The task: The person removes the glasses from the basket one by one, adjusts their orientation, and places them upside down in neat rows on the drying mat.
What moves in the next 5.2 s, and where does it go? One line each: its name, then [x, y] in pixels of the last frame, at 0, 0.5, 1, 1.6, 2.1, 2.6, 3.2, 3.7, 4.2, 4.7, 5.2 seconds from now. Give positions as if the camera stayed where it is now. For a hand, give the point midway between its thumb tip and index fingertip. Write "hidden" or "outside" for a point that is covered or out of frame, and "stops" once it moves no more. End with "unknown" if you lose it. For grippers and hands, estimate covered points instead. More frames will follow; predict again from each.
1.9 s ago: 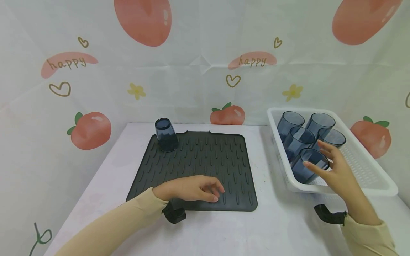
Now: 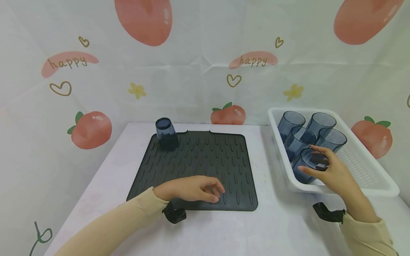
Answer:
translucent blue glass: [309, 166] [310, 166] [312, 164] [322, 154] [327, 147] [317, 148] [303, 149] [289, 152] [269, 159] [255, 167] [251, 170]
left hand: [218, 199] [219, 199] [219, 198] [220, 198] [220, 198] [219, 199] [220, 199] [221, 199] [221, 199] [221, 198] [221, 187]
right hand: [306, 158] [307, 158] [312, 154] [330, 145] [340, 140] [333, 141] [318, 143] [302, 146] [281, 153] [266, 161] [261, 163]

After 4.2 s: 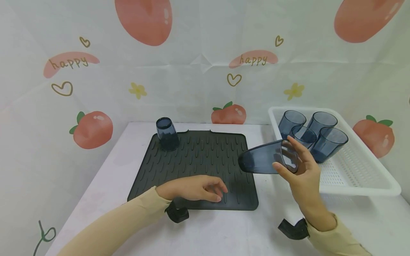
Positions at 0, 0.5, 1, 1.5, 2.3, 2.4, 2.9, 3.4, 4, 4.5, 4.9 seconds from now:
translucent blue glass: [269, 159] [255, 166] [251, 169] [248, 168] [248, 168] [248, 168] [247, 167] [247, 167] [242, 166] [238, 165] [237, 165]
left hand: [221, 198] [221, 198] [221, 186] [225, 172] [233, 172] [233, 172] [235, 172] [235, 171] [232, 169] [227, 166] [223, 162]
right hand: [281, 152] [265, 160] [261, 163] [259, 162] [259, 162] [259, 162] [258, 162] [259, 160] [258, 161] [256, 163] [256, 164]

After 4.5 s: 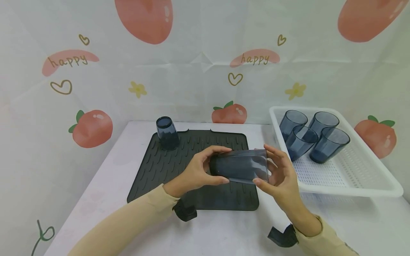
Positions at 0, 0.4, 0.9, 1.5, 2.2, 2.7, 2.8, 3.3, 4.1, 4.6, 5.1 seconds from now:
translucent blue glass: [240, 166] [238, 166] [237, 166] [232, 166] [224, 161] [221, 157] [220, 155] [213, 144] [206, 129] [203, 124] [201, 129]
left hand: [228, 166] [224, 163] [223, 161] [221, 158] [217, 153] [214, 149] [213, 147] [207, 135] [205, 118] [203, 113] [201, 118]
right hand: [258, 164] [257, 165] [253, 169] [244, 184] [237, 199] stops

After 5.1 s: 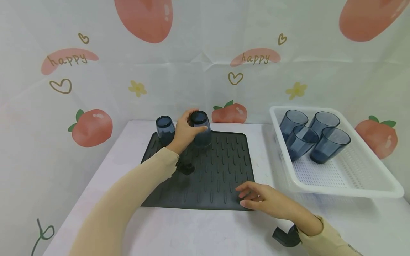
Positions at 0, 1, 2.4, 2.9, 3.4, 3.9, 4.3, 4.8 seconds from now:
left hand: [201, 118] [199, 123] [200, 124] [200, 124] [198, 121] [192, 108] [192, 110] [211, 135]

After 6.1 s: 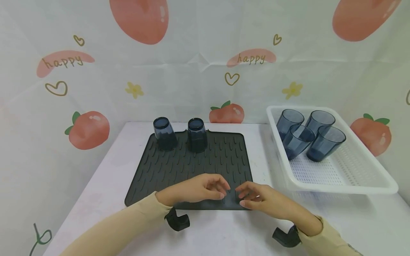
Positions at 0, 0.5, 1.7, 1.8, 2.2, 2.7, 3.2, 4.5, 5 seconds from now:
left hand: [224, 195] [225, 209] [226, 209] [226, 209] [225, 208] [226, 209] [227, 208] stops
right hand: [237, 199] [238, 197] [268, 148] [274, 140] [307, 108] [333, 96] [337, 105] [331, 127] [329, 129]

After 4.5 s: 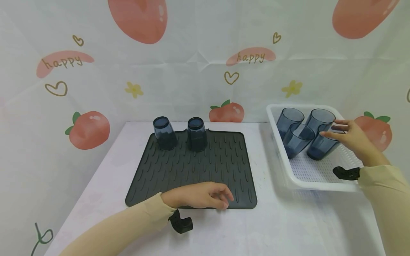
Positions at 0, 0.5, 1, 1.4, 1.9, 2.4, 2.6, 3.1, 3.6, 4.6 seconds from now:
translucent blue glass: [325, 142] [325, 142] [326, 142] [326, 142] [326, 142] [328, 145] [329, 144] [334, 136] [342, 127] [349, 116]

